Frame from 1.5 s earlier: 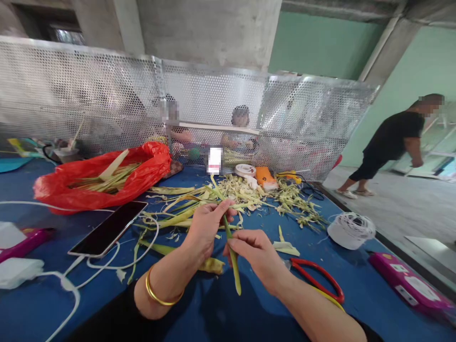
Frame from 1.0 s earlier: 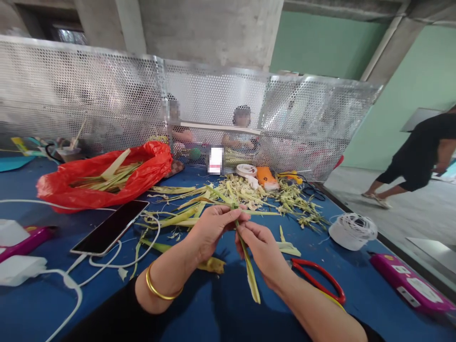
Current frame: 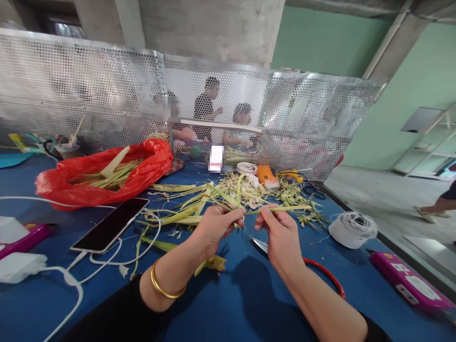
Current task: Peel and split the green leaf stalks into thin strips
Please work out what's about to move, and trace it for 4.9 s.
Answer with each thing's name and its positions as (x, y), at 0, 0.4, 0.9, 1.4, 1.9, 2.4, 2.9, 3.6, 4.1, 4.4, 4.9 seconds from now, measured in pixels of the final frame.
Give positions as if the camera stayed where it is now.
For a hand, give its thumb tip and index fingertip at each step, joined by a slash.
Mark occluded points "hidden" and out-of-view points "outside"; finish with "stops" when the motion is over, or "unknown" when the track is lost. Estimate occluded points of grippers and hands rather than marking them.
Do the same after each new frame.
green leaf stalk split into strips: (244, 215) (233, 215) (253, 225) (254, 229) (252, 230) (254, 234) (245, 220) (247, 224) (241, 216) stops
left hand: (247, 208)/(241, 224) (241, 201)/(235, 214) (257, 224)/(259, 234) (258, 227)/(260, 239) (264, 235)/(263, 248) (266, 251)/(260, 265) (247, 207)/(255, 223) (252, 216)/(256, 225) (247, 210)/(247, 207) (244, 210)/(242, 208) (245, 207)/(241, 213)
right hand: (262, 206)/(262, 217) (248, 210)/(244, 225) (254, 206)/(250, 218) (263, 201)/(269, 223) (246, 217)/(248, 226) (246, 218)/(249, 228) (263, 199)/(261, 215) (257, 207)/(255, 211) (239, 225)/(241, 239) (237, 229)/(241, 243) (245, 219)/(248, 232)

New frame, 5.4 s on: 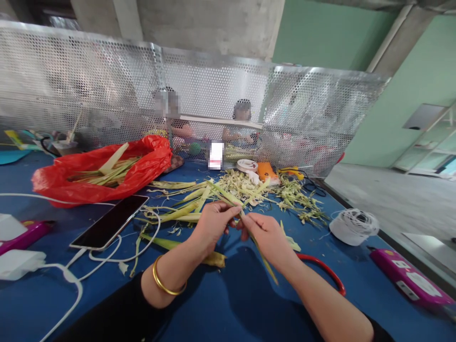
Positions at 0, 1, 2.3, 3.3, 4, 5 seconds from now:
green leaf stalk split into strips: (241, 216) (245, 224) (250, 224) (238, 215) (243, 216) (250, 227)
left hand: (245, 207)/(241, 214) (251, 231)/(249, 245) (260, 225)/(256, 232) (244, 207)/(240, 205) (247, 210)/(246, 215) (251, 238)/(251, 249)
right hand: (243, 215)/(245, 233) (243, 219)/(245, 227) (252, 207)/(252, 219) (239, 226)/(246, 244) (246, 219)/(250, 231) (248, 216)/(249, 227)

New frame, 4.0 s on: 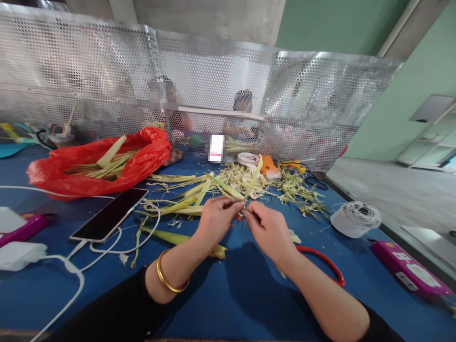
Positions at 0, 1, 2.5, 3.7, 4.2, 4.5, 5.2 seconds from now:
green leaf stalk split into strips: (243, 209) (250, 220) (255, 196) (239, 209) (237, 214) (236, 214) (234, 217)
left hand: (247, 203)/(246, 208) (251, 231)/(251, 242) (233, 185)/(248, 193) (236, 201)/(239, 203) (238, 206)/(242, 210) (238, 209)/(242, 212) (239, 209)/(238, 221)
right hand: (246, 212)/(249, 224) (248, 209)/(249, 220) (259, 198)/(259, 207) (234, 222)/(243, 231) (238, 215)/(243, 230) (238, 215)/(244, 229) (241, 218)/(240, 229)

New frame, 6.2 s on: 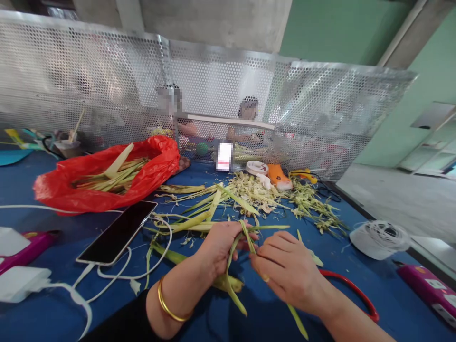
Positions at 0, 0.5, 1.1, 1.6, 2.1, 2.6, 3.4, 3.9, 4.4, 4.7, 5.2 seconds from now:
green leaf stalk split into strips: (246, 233) (244, 232) (249, 231) (260, 231) (251, 230) (262, 231) (262, 230) (255, 226) (259, 228) (259, 228) (262, 234)
left hand: (251, 223)/(253, 229) (247, 219)/(253, 225) (252, 221)/(257, 226) (264, 232)/(263, 228) (249, 222)/(248, 219) (268, 238)/(271, 245) (272, 239)/(266, 237) (253, 220)/(250, 222) (266, 231)/(262, 232) (264, 230)/(260, 231) (268, 239)/(266, 246)
right hand: (258, 263)/(253, 266) (251, 263)/(242, 255) (270, 225)/(271, 235) (268, 227)/(268, 231) (261, 245)/(251, 236) (270, 226)/(269, 230) (267, 226)/(277, 239) (274, 229)/(265, 227) (280, 220)/(286, 244) (270, 238)/(282, 261) (268, 236)/(278, 259)

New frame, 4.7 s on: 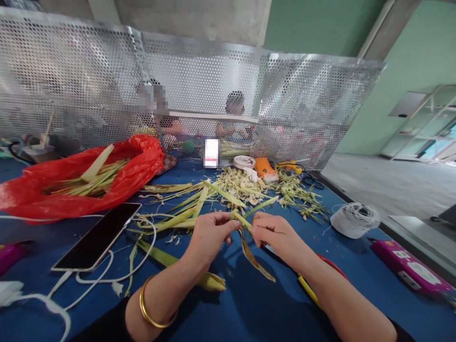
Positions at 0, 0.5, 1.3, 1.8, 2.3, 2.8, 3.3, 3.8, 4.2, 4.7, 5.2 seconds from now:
green leaf stalk split into strips: (240, 220) (244, 225) (254, 240) (258, 251) (235, 224) (231, 221) (231, 220) (231, 216) (236, 221) (234, 219) (246, 230)
left hand: (245, 221)/(242, 223) (248, 229)/(247, 236) (253, 248)/(260, 259) (258, 262)/(260, 275) (243, 222)/(244, 223) (241, 217)/(241, 217) (237, 217)/(234, 213) (229, 204)/(237, 212) (241, 217)/(239, 218) (234, 209)/(239, 217) (253, 231)/(253, 239)
right hand: (250, 229)/(261, 250) (249, 227)/(258, 248) (262, 205)/(269, 219) (263, 205)/(270, 217) (252, 241)/(247, 238) (229, 247)/(241, 264) (230, 268)/(248, 277) (249, 229)/(250, 217) (247, 232)/(248, 245) (248, 221)/(247, 235) (251, 215)/(250, 223)

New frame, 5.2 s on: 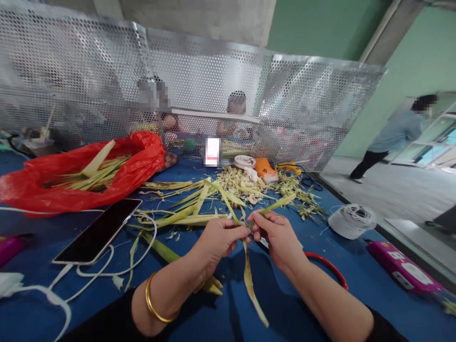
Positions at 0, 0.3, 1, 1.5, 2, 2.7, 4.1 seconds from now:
green leaf stalk split into strips: (246, 227) (245, 228) (247, 235) (250, 242) (242, 223) (246, 226) (238, 221)
left hand: (253, 229)/(253, 237) (253, 229)/(250, 241) (259, 242)/(255, 264) (257, 253)/(255, 271) (240, 210)/(249, 223) (250, 221)/(252, 229) (243, 215)/(239, 210)
right hand: (252, 213)/(250, 220) (251, 211)/(253, 227) (245, 229)/(254, 236) (248, 224)/(256, 234) (256, 205)/(256, 220) (254, 208)/(252, 216) (236, 231)/(239, 250)

